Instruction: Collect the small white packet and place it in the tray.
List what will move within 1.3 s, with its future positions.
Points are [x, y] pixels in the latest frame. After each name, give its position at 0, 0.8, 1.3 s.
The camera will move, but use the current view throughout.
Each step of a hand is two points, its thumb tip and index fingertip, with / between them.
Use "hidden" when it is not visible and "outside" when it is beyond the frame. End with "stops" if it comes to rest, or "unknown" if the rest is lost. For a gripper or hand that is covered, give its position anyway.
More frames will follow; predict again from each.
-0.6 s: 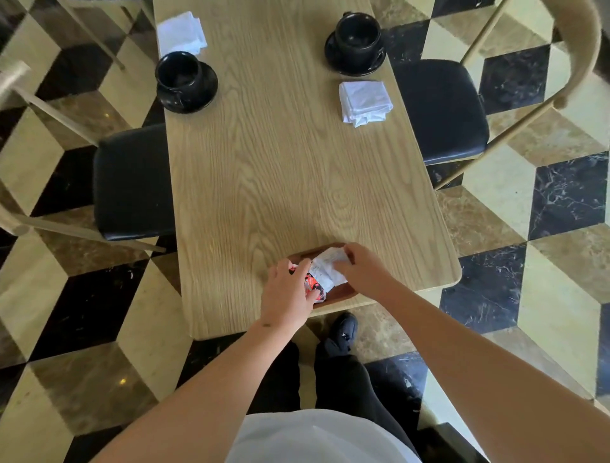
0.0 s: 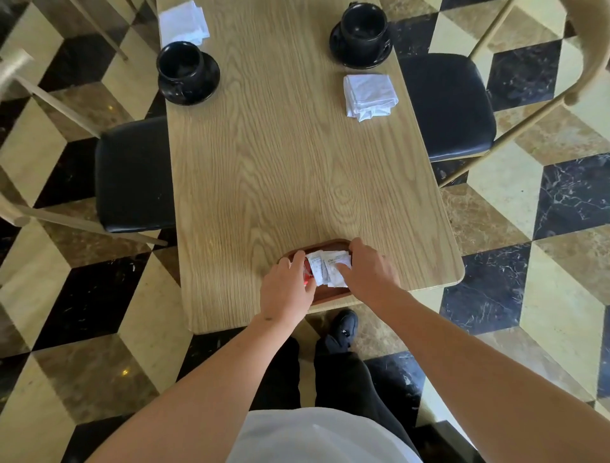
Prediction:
left hand: [310, 275]/[300, 254] [323, 278]/[318, 250] [292, 245]/[284, 223]
right hand: [340, 261]/[355, 251] [333, 285]/[344, 250] [305, 238]/[317, 217]

